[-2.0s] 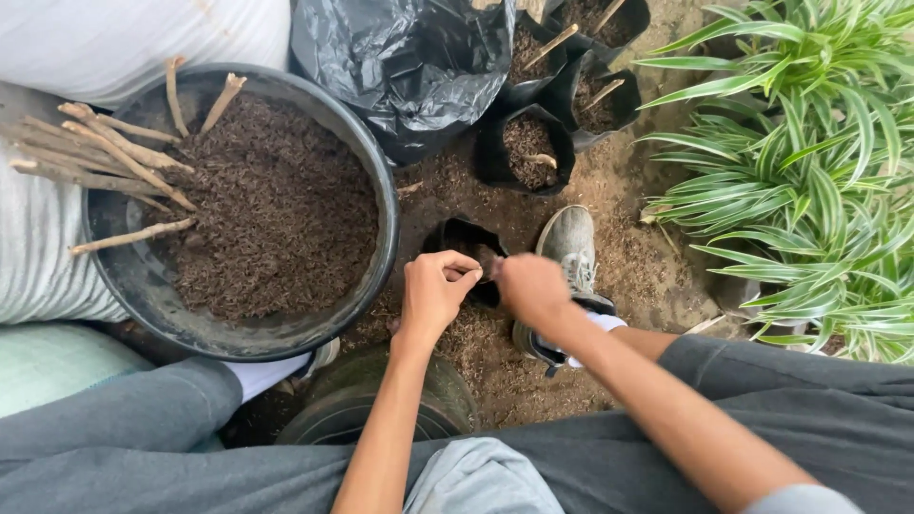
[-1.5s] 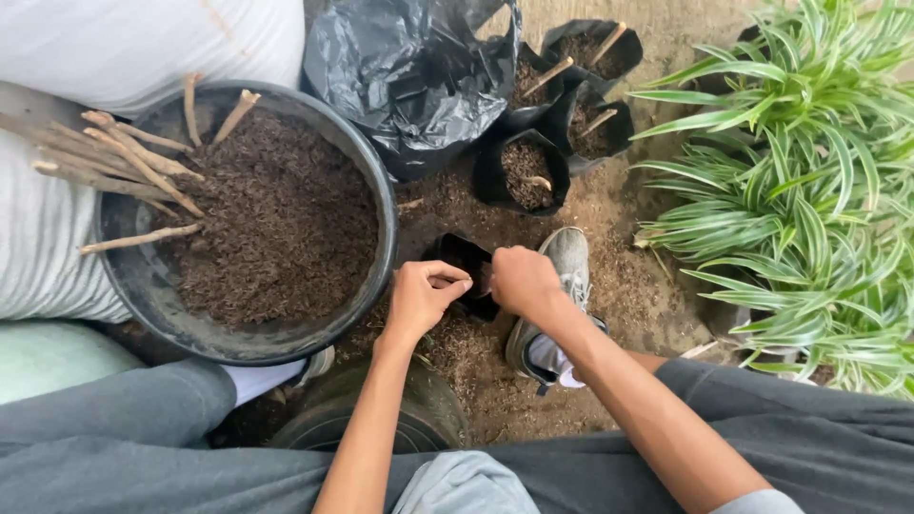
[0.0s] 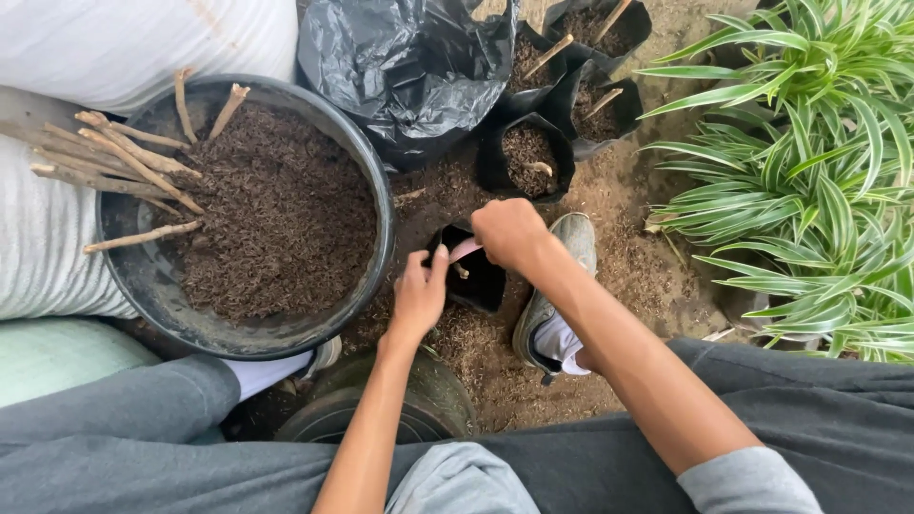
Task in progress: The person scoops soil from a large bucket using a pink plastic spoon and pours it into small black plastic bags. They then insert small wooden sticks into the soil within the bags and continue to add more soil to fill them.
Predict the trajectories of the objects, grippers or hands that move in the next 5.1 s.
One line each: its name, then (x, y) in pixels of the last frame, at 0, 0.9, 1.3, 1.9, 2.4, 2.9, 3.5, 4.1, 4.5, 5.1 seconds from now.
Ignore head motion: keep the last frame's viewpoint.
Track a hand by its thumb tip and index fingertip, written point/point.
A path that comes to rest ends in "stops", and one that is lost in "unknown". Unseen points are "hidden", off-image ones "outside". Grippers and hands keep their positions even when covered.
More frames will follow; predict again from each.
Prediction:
pink plastic spoon: (466, 248) (447, 253) (462, 246) (471, 243) hidden hidden (463, 250) (463, 267) (531, 278) (492, 279)
small wooden stick: (460, 270) (460, 270) (460, 270) (461, 288) (455, 279) (462, 278) (473, 284) (465, 296) (464, 279) (464, 279)
left hand: (449, 254)/(431, 256) (426, 281)/(409, 252) (445, 306)/(432, 287) (469, 283)/(469, 274) (468, 282)/(468, 271) (476, 278)/(474, 265) (479, 290)/(488, 274) (482, 288)/(484, 271) (452, 253)/(452, 242) (419, 249)/(434, 273)
right hand: (491, 240)/(493, 240) (465, 244)/(478, 245) (485, 244)/(493, 245) (491, 245)/(497, 242) (494, 247)/(498, 251) (497, 250)/(502, 255) (474, 241)/(484, 228) (477, 259)/(485, 246) (553, 283)/(557, 305) (508, 273)/(521, 291)

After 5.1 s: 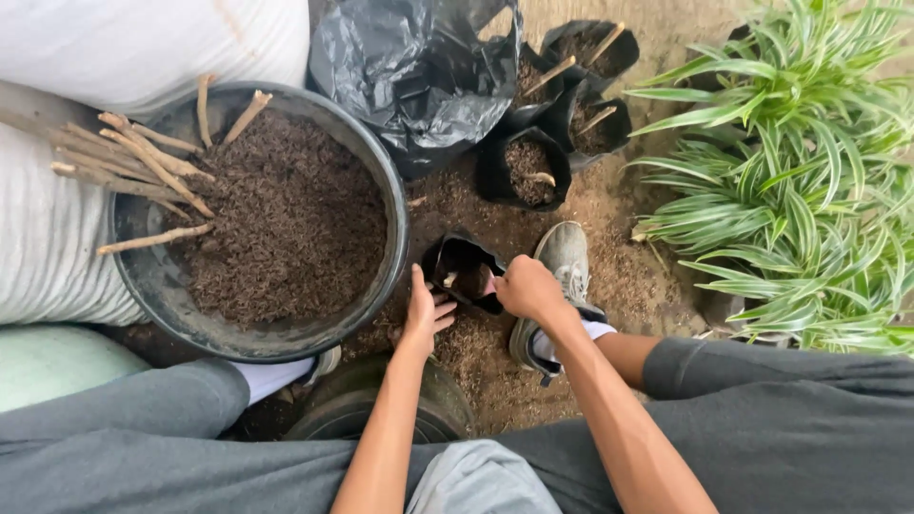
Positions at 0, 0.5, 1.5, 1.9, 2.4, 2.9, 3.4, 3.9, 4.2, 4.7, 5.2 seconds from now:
pink plastic spoon: (487, 283) (475, 199) (445, 192) (434, 186) (516, 266) (474, 258) (466, 266) (469, 265) (495, 262) (501, 269) (495, 280)
small wooden stick: (450, 278) (467, 285) (448, 287) (448, 287) (455, 291) (462, 290) (459, 288) (470, 289) (467, 285) stops
left hand: (415, 252)/(429, 277) (459, 270)/(454, 277) (425, 246)/(429, 239) (424, 230)/(430, 226) (446, 288)/(450, 297) (501, 332)/(468, 296) (509, 338)/(470, 294) (509, 345)/(485, 297) (487, 327)/(471, 289) (443, 315)/(423, 273) (457, 308)/(431, 267)
right hand: (503, 277)/(515, 295) (517, 225)/(515, 266) (510, 214)/(489, 229) (502, 210)/(479, 223) (555, 280)/(544, 274) (496, 269)/(498, 271) (493, 270)/(495, 271) (496, 270)/(499, 278) (516, 271)/(519, 285) (513, 278)/(522, 282) (507, 283)/(509, 289)

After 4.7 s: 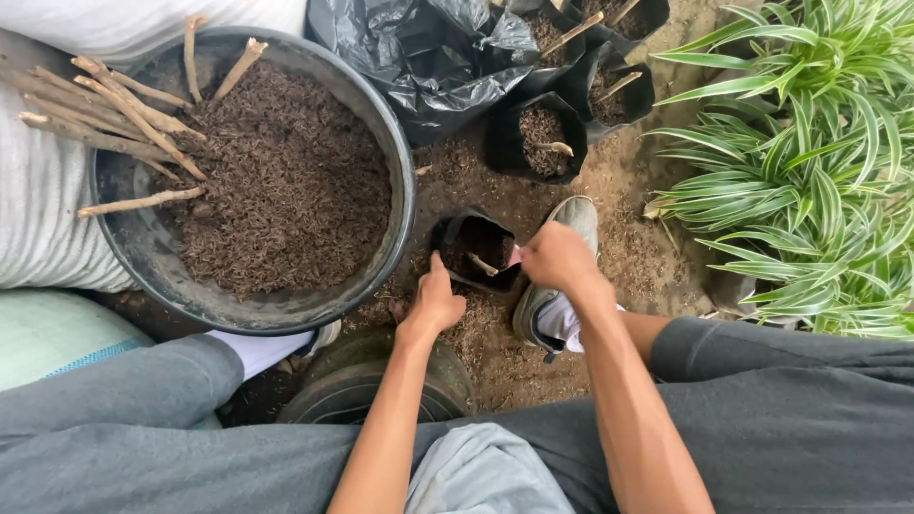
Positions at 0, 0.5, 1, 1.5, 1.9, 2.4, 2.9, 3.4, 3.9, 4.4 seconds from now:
pink plastic spoon: (513, 253) (506, 263) (512, 259) (511, 264) (508, 249) (501, 240) (495, 270) (496, 261) (540, 243) (351, 150)
small wooden stick: (483, 264) (483, 264) (483, 264) (465, 257) (479, 262) (486, 256) (495, 238) (482, 246) (480, 248) (470, 267)
left hand: (452, 299)/(432, 255) (465, 292)/(439, 250) (471, 288)/(441, 249) (476, 291)/(450, 245) (482, 268)/(477, 251) (492, 264)/(490, 250) (497, 243)/(459, 181) (487, 251)/(458, 204) (486, 263)/(452, 216) (475, 291)/(451, 252)
right hand: (525, 262)/(533, 267) (519, 267)/(520, 273) (527, 262)/(527, 268) (522, 261)/(525, 269) (521, 253)/(523, 264) (518, 247)/(526, 256) (514, 272)/(512, 272) (506, 265)/(504, 264) (563, 248)/(566, 254) (412, 162)/(411, 142)

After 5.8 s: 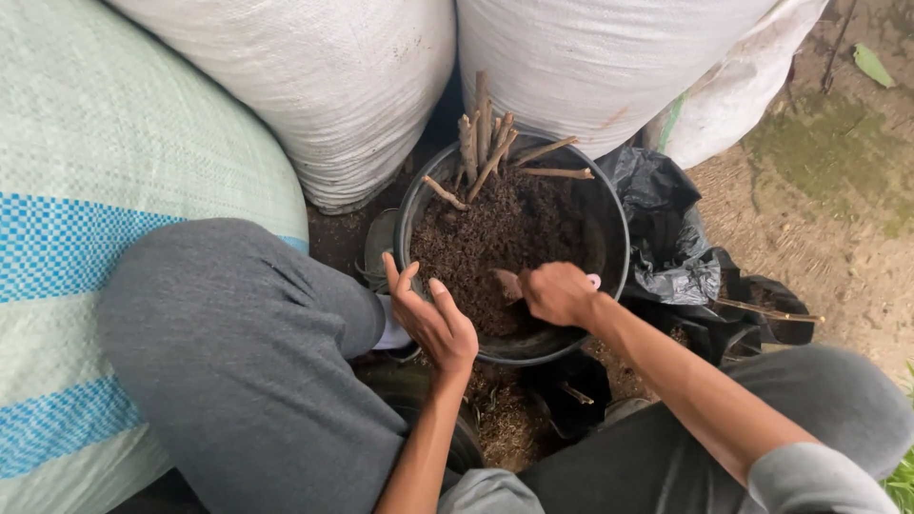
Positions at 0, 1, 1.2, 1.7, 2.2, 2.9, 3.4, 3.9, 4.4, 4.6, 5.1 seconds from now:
pink plastic spoon: (511, 284) (529, 281) (512, 258) (504, 303) (511, 293) (583, 308) (676, 390) (638, 394) (634, 395) (626, 397) (598, 379)
small wooden stick: (577, 394) (577, 394) (577, 394) (577, 394) (577, 394) (577, 394) (577, 394) (577, 394) (594, 366) (594, 372) (592, 374)
left hand: (426, 284)/(419, 262) (416, 283)/(405, 264) (420, 288)/(412, 266) (422, 295)/(415, 268) (489, 286)/(477, 248) (505, 398)/(509, 394) (540, 372)/(552, 354) (592, 388)/(616, 352) (571, 390)/(587, 359) (568, 390)/(583, 362) (587, 375)/(589, 372)
right hand: (526, 293)/(542, 292) (537, 288)/(547, 296) (533, 281)/(539, 277) (505, 307)/(515, 310) (528, 294)/(531, 305) (606, 321)/(594, 330) (697, 402)/(677, 413) (656, 406)/(646, 413) (647, 409)/(648, 419) (639, 406)/(642, 417) (613, 393)/(619, 398)

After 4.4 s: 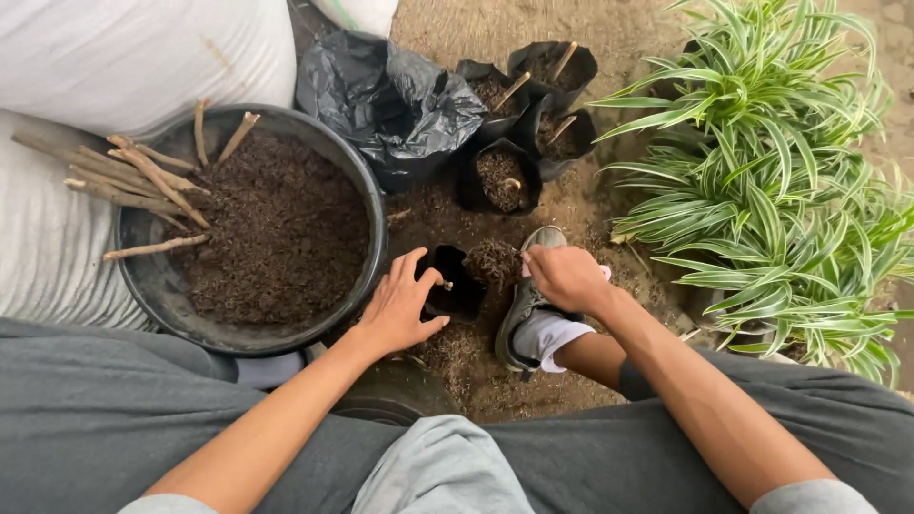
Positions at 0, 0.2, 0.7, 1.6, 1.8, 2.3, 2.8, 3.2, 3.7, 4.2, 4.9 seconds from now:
pink plastic spoon: (511, 264) (508, 271) (478, 277) (466, 293) (467, 303) (466, 280) (457, 279) (462, 290) (460, 301) (457, 313) (444, 279)
small wooden stick: (444, 284) (452, 287) (443, 295) hidden hidden hidden hidden hidden (437, 303) stops
left hand: (443, 321)/(435, 284) (442, 323)/(439, 286) (438, 302)/(443, 294) (433, 304)/(436, 305) (431, 303)/(436, 304) (430, 304)/(435, 303) (434, 305)/(437, 304) (435, 305)/(438, 305) (436, 287)/(448, 268) (441, 297)/(431, 304) (461, 382)/(449, 314)
right hand: (527, 266)/(539, 270) (521, 270)/(534, 272) (496, 278)/(508, 275) (486, 305)/(486, 301) (481, 307)/(489, 303) (483, 284)/(484, 276) (469, 287)/(482, 281) (469, 283)/(480, 277) (486, 310)/(496, 310) (470, 325)/(482, 331) (476, 274)/(471, 278)

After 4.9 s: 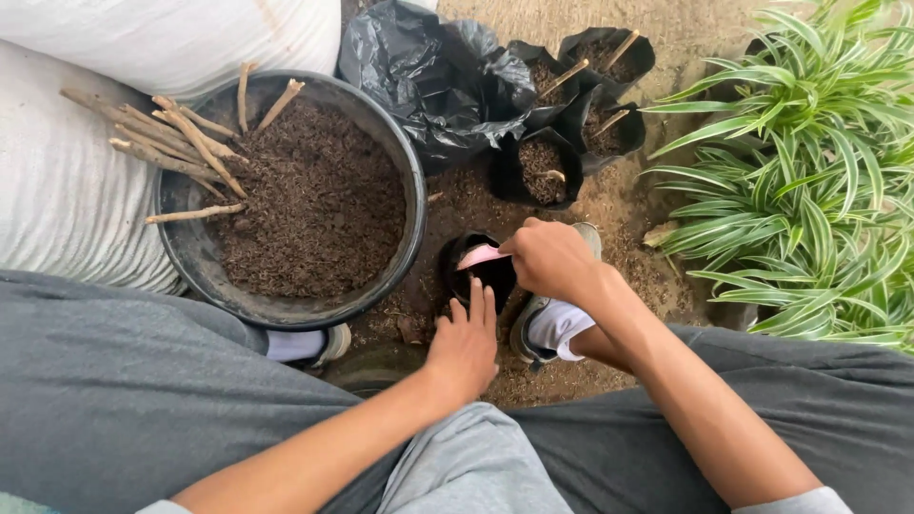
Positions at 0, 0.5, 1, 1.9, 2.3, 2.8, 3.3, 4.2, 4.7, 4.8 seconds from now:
pink plastic spoon: (483, 256) (471, 259) (469, 255) (471, 249) (482, 243) (542, 164) (301, 222) (236, 253) (340, 215) (337, 219)
left hand: (490, 360)/(485, 291) (495, 359)/(483, 293) (493, 359)/(488, 296) (490, 358)/(486, 298) (493, 360)/(487, 298) (433, 191)/(427, 223) (89, 296)/(112, 279) (115, 329)/(161, 303) (124, 324)/(170, 302) (126, 324)/(171, 304)
right hand: (517, 253)/(510, 257) (490, 255)/(503, 257) (485, 257)/(495, 256) (490, 252)/(504, 261) (507, 242)/(513, 245) (590, 168)/(580, 158) (319, 214)/(322, 213) (272, 250)/(285, 245) (349, 225)/(374, 207) (333, 226)/(374, 211)

